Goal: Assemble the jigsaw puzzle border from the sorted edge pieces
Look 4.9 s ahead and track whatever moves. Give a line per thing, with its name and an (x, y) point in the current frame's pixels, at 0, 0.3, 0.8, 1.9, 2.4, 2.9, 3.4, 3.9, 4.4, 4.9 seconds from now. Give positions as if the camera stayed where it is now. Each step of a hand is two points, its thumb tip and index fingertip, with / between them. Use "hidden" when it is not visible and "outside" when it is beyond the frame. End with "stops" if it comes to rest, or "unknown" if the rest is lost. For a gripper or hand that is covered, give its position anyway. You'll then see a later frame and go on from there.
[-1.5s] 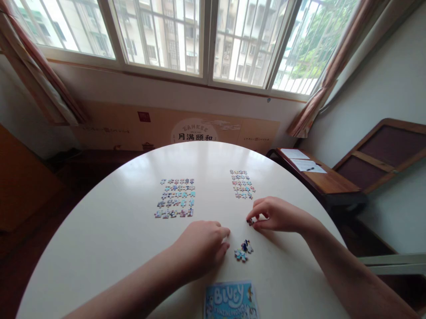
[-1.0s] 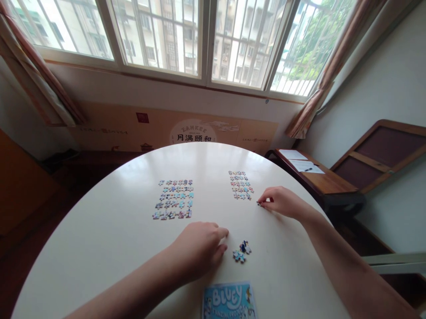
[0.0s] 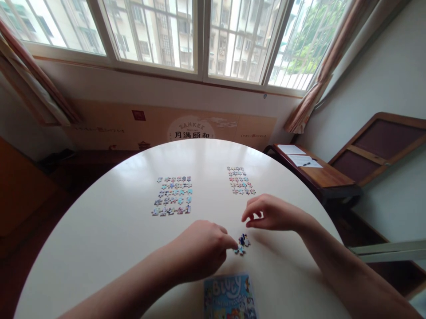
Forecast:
navy and white puzzle piece: (242, 240) (243, 238) (253, 216) (237, 198) stops
orange and purple puzzle piece: (246, 243) (246, 243) (246, 243) (246, 243) (246, 243) (242, 237) (249, 204) (245, 201) stops
left hand: (220, 248)/(239, 255) (218, 252)/(237, 264) (221, 243)/(233, 249) (223, 248)/(221, 259) (223, 247)/(220, 257) (233, 253)/(236, 250) (231, 252)/(231, 257) stops
right hand: (248, 225)/(244, 224) (249, 242)/(241, 245) (248, 217)/(247, 216) (242, 201)/(238, 204) (241, 199)/(238, 200) (248, 242)/(241, 244) (255, 206)/(252, 211) (248, 201)/(245, 205) stops

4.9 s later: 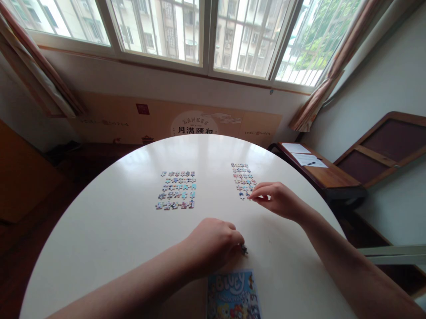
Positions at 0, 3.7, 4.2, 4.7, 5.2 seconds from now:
pale blue patterned puzzle piece: (244, 252) (255, 199) stops
light blue puzzle piece: hidden hidden (237, 234) (259, 222) (264, 200)
right hand: (255, 199)/(250, 201) (258, 205)/(255, 207) (243, 238)/(237, 236) (266, 221)/(260, 224) (266, 197)/(261, 199)

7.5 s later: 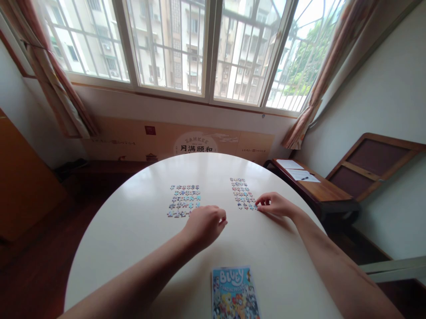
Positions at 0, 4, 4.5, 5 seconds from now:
left hand: (223, 221)/(222, 227) (180, 178)/(173, 194) (182, 179)/(176, 194) (188, 182)/(179, 195)

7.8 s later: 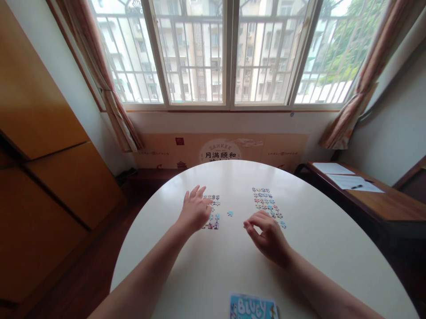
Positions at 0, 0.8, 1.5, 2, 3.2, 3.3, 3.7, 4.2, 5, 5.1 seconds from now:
turquoise puzzle piece: (230, 214) (230, 212) (233, 210) (233, 210) (233, 213) (234, 214) (236, 214) (238, 214) (244, 221) (244, 221)
left hand: (207, 206)/(213, 204) (226, 217)/(230, 210) (228, 227)/(236, 227) (224, 228)/(233, 231) (219, 216)/(225, 214) (215, 214)/(223, 214) (212, 213)/(220, 213) (205, 208)/(214, 207) (210, 208)/(226, 204) (216, 214)/(229, 216)
right hand: (247, 223)/(249, 234) (237, 227)/(234, 225) (240, 220)/(236, 210) (239, 216)/(236, 215) (243, 218)/(235, 214) (244, 219)/(237, 214) (245, 219)/(238, 215) (245, 219)/(238, 216) (251, 218)/(247, 217) (256, 216)/(251, 213)

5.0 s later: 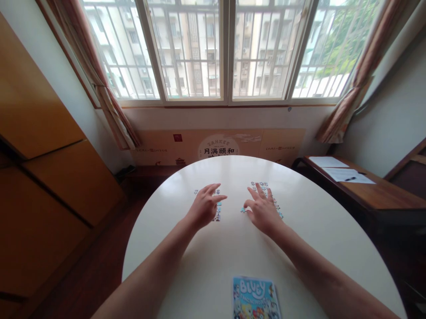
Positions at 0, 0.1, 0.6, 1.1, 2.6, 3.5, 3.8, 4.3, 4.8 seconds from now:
left hand: (212, 201)/(226, 197) (217, 207)/(229, 208) (225, 221)/(231, 229) (229, 239)/(232, 250) (233, 249)/(235, 258) (235, 263)/(239, 272) stops
right hand: (250, 210)/(247, 209) (255, 208)/(250, 205) (254, 215)/(250, 216) (261, 211)/(257, 211) (270, 211)/(258, 214) (273, 213)/(270, 224) (273, 218)/(273, 228) (276, 222)/(274, 227) (272, 229)/(273, 235)

